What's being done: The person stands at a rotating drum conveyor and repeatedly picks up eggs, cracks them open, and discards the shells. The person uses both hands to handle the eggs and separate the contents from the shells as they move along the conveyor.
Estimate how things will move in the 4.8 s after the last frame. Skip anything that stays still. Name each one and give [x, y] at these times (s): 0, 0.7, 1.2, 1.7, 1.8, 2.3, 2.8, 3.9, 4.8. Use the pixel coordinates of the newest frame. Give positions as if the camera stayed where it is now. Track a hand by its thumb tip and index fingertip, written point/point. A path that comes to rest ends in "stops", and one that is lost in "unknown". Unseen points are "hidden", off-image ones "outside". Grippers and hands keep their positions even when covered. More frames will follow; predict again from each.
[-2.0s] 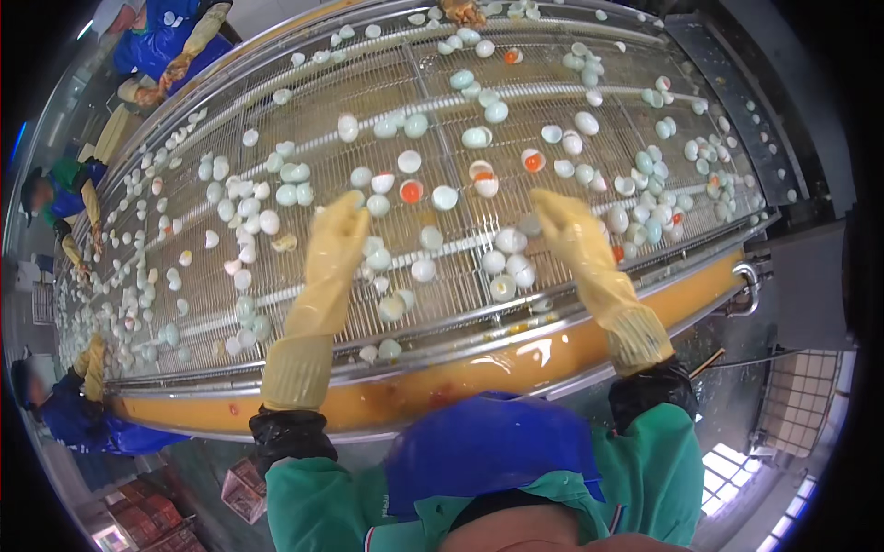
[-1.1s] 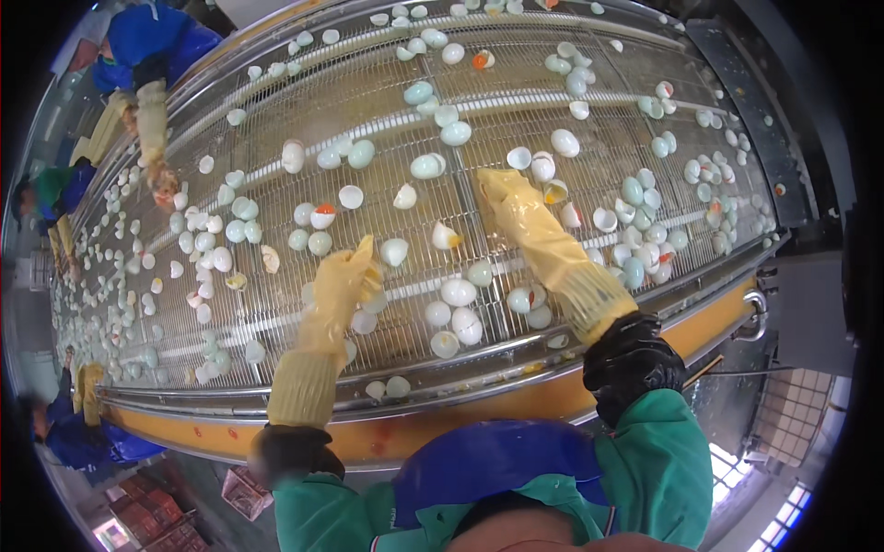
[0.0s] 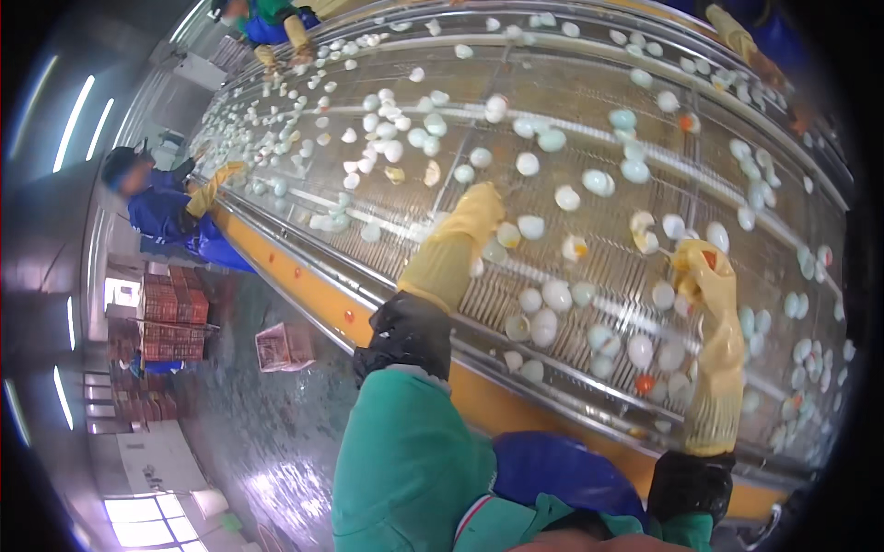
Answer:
white half shell with yolk: [516, 205] [560, 273] [634, 308] [678, 411] [685, 455] hidden hidden hidden hidden
white half shell with yolk: [707, 258] [576, 470] hidden hidden hidden hidden hidden hidden hidden
white half shell with yolk: [732, 394] [732, 394] [732, 394] [732, 394] [721, 389] [730, 378] [740, 367] hidden hidden
cracked white egg: hidden hidden hidden [646, 327] [646, 327] [646, 327] [646, 327] [746, 458] hidden
left hand: [498, 217]/[491, 210] [565, 237]/[568, 233] [608, 259]/[614, 211] [664, 341]/[676, 328] [676, 382]/[688, 375] [636, 342]/[623, 307] [648, 329]/[642, 307] [766, 470]/[771, 449] [787, 374]/[787, 365]
right hand: [692, 251]/[683, 251] [574, 473]/[578, 439] [617, 356]/[615, 348] [709, 439]/[708, 418] [713, 404]/[709, 401] [702, 392]/[701, 384] [738, 373]/[731, 369] [760, 493]/[759, 474] [797, 404]/[794, 398]

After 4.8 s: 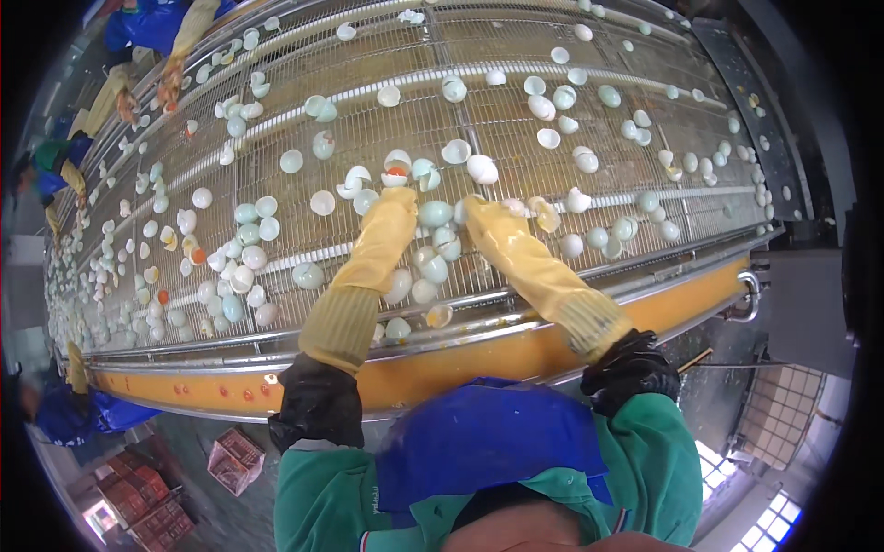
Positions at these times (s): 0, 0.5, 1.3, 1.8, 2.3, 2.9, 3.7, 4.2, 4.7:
cracked white egg: hidden hidden [671, 235] [671, 235] [671, 235] [671, 235] [671, 235] [694, 277] hidden
pale green egg: hidden [653, 203] [653, 203] [653, 203] [653, 203] [653, 203] [683, 237] [697, 254] [742, 291]
left hand: [410, 210]/[410, 200] [399, 233]/[396, 223] [332, 160]/[321, 154] [385, 180]/[379, 184] [370, 205]/[367, 204] [578, 306]/[573, 304] [610, 213]/[601, 192] [669, 265]/[664, 250] [696, 255]/[683, 252]
right hand: [474, 221]/[472, 218] [476, 224]/[464, 204] [602, 205]/[608, 169] [611, 235]/[607, 209] [423, 185]/[417, 182] [644, 259]/[632, 265] [615, 207]/[602, 191] [686, 263]/[671, 227] [716, 296]/[709, 283]

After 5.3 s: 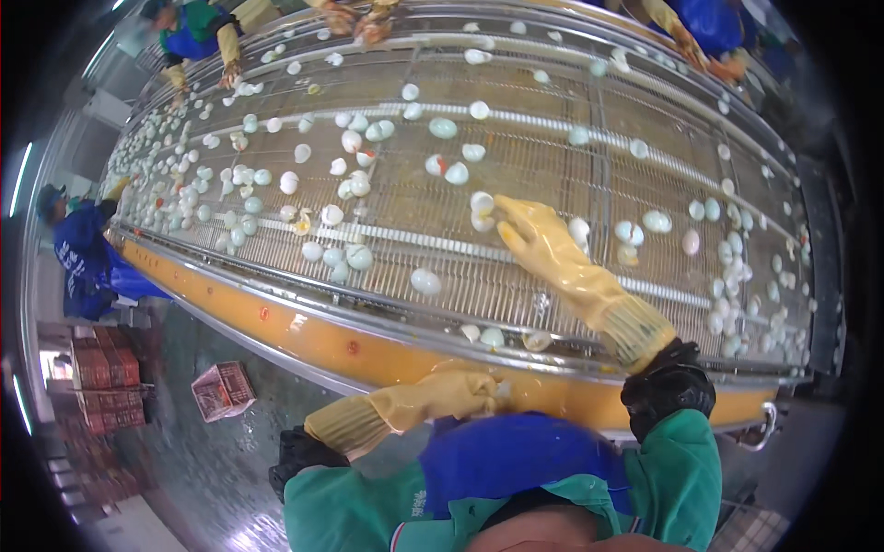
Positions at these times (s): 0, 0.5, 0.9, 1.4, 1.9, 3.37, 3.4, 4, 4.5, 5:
bunch of eggshells: [725, 315] [725, 315] [725, 315] [725, 315] [724, 176] [684, 102] stops
pale green egg: hidden hidden hidden hidden hidden [780, 354] [780, 354] [760, 334] [755, 390] [755, 309]
left hand: [491, 406]/[496, 407] [473, 385]/[493, 387] [549, 284]/[544, 256] [673, 378]/[686, 369] [732, 212]/[726, 197] [716, 354]/[719, 345] [716, 353]/[720, 344] [761, 331]/[755, 316] [757, 398]/[763, 384] [763, 318]/[755, 291]
right hand: [505, 229]/[498, 199] [433, 182]/[432, 182] [600, 363]/[583, 346] [732, 361]/[759, 337] [751, 217]/[753, 200] [732, 409]/[730, 398] [741, 408]/[737, 403] [757, 337]/[755, 334] [735, 401]/[734, 393] [735, 330]/[737, 322]

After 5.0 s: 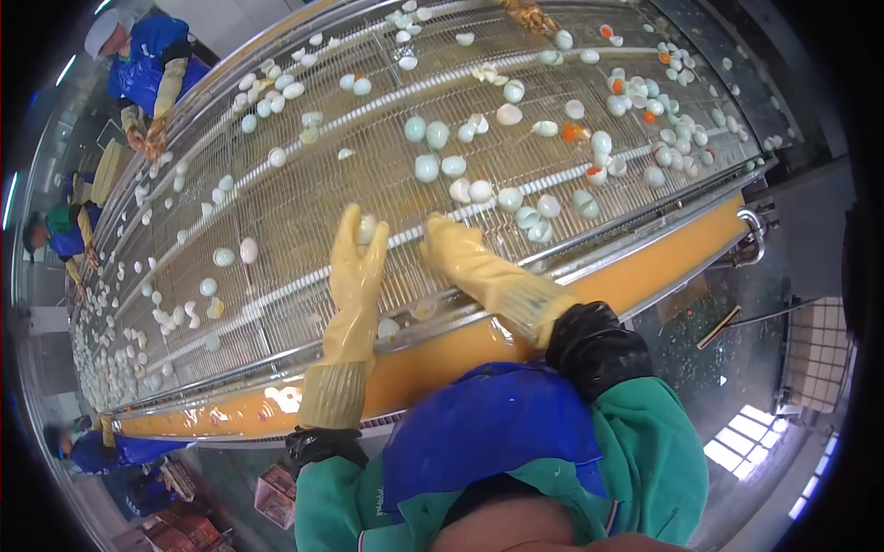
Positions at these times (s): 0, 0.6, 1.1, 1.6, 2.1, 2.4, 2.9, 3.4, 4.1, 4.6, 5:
cracked white egg: [428, 248] [517, 308] hidden hidden hidden hidden hidden hidden hidden hidden hidden
white half shell with yolk: [597, 174] [597, 174] [576, 165] hidden hidden hidden hidden hidden hidden hidden hidden
broken eggshell with yolk: [572, 132] [572, 132] [572, 132] [572, 132] [556, 148] [540, 117] [530, 111] stops
orange egg yolk: [649, 117] [649, 117] [649, 117] [649, 117] [630, 115] hidden hidden hidden hidden hidden hidden
half eggshell with yolk: [617, 86] [617, 86] [617, 86] [617, 86] [617, 86] [617, 86] [578, 69] [637, 75] hidden hidden hidden
half eggshell with dark yolk: hidden [705, 151] [705, 151] [705, 151] [705, 151] [705, 151] [705, 151] [705, 151] [705, 151] [698, 155] [687, 162]
left hand: [385, 228]/[359, 209] [529, 308]/[533, 297] [579, 291]/[575, 269] [577, 154]/[570, 135] [551, 147]/[545, 148] [539, 124]/[540, 130] [535, 136]/[539, 147] [637, 199]/[630, 207] [567, 104]/[558, 92] [544, 102]/[539, 104] [700, 202]/[691, 193]
right hand: [419, 249]/[437, 230] [532, 296]/[528, 293] [566, 174]/[570, 168] [626, 270]/[601, 247] [637, 119]/[634, 115] [621, 118]/[614, 116] [565, 86]/[562, 88] [625, 81]/[615, 82] [699, 162]/[692, 156] [694, 158]/[689, 157] [685, 174]/[682, 174]

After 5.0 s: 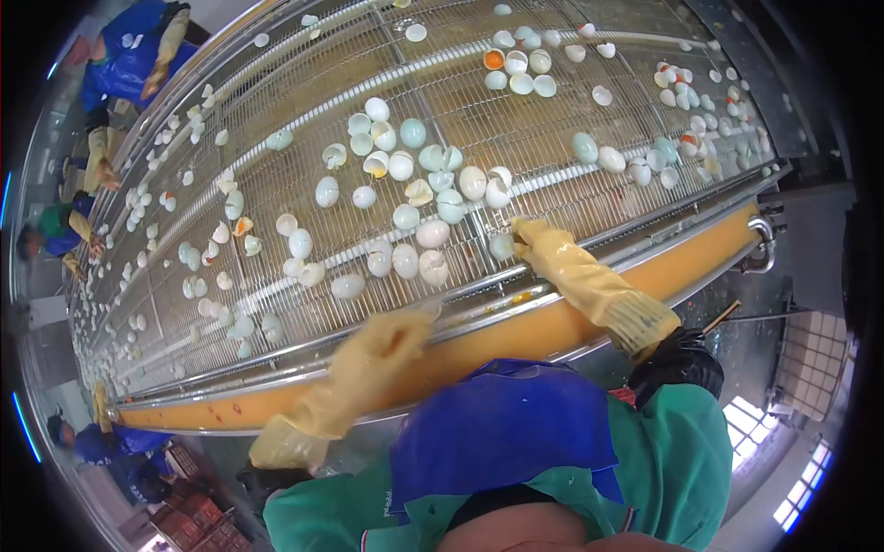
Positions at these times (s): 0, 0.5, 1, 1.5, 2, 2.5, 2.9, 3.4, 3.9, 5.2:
cracked white egg: [380, 258] [379, 247] [445, 246] [621, 300] hidden hidden hidden hidden hidden hidden
cracked white egg: [612, 159] [612, 159] [612, 159] [612, 159] [612, 159] [623, 187] [612, 184] [685, 240] [723, 240] hidden
orange egg yolk: hidden hidden hidden hidden hidden [698, 94] [698, 94] [698, 94] [698, 94] [668, 88]
left hand: [420, 339]/[422, 318] [396, 252]/[374, 230] [461, 256]/[447, 229] [606, 299]/[612, 291] [539, 174]/[522, 142] [634, 170]/[616, 169] [623, 168]/[609, 171] [688, 240]/[673, 228] [740, 244]/[733, 249] [676, 159]/[668, 157]
right hand: [517, 245]/[518, 242] [546, 158]/[537, 151] [584, 313]/[560, 275] [620, 302]/[595, 277] [665, 202]/[666, 184] [622, 197]/[615, 179] [619, 190]/[609, 178] [701, 245]/[683, 219] [722, 243]/[710, 238] [669, 89]/[663, 90]

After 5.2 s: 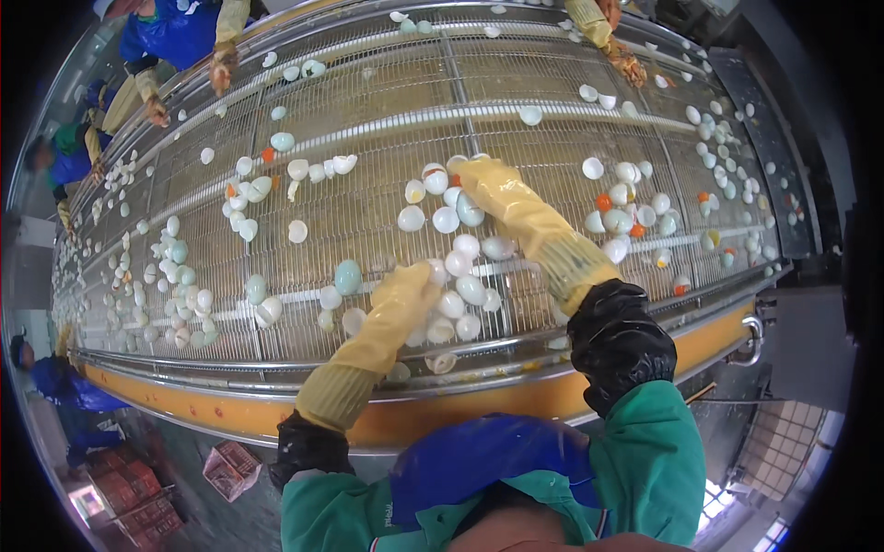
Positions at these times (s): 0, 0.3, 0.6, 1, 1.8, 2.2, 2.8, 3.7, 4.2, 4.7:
white half shell with yolk: [434, 272] [462, 264] [452, 245] hidden hidden hidden hidden hidden hidden hidden
orange egg yolk: [456, 179] [495, 166] [535, 153] [588, 386] hidden hidden hidden hidden hidden hidden
orange egg yolk: [604, 203] [604, 203] [604, 203] [604, 203] [604, 203] [629, 232] [663, 277] hidden hidden hidden
orange egg yolk: hidden hidden hidden hidden [426, 226] [472, 220] [579, 215] hidden hidden hidden
left hand: [433, 287]/[422, 281] [459, 279]/[445, 270] [441, 262]/[427, 253] [431, 229]/[426, 219] [436, 199]/[433, 182] [496, 217]/[487, 206] [600, 213]/[585, 198] [685, 369]/[656, 376] [545, 265]/[509, 262] [519, 289]/[500, 283]
right hand: [463, 180]/[463, 180] [453, 187]/[450, 183] [517, 155]/[507, 153] [574, 387]/[562, 375] [607, 228]/[604, 231] [568, 226]/[566, 217] [670, 286]/[654, 283] [700, 258]/[698, 259] stops

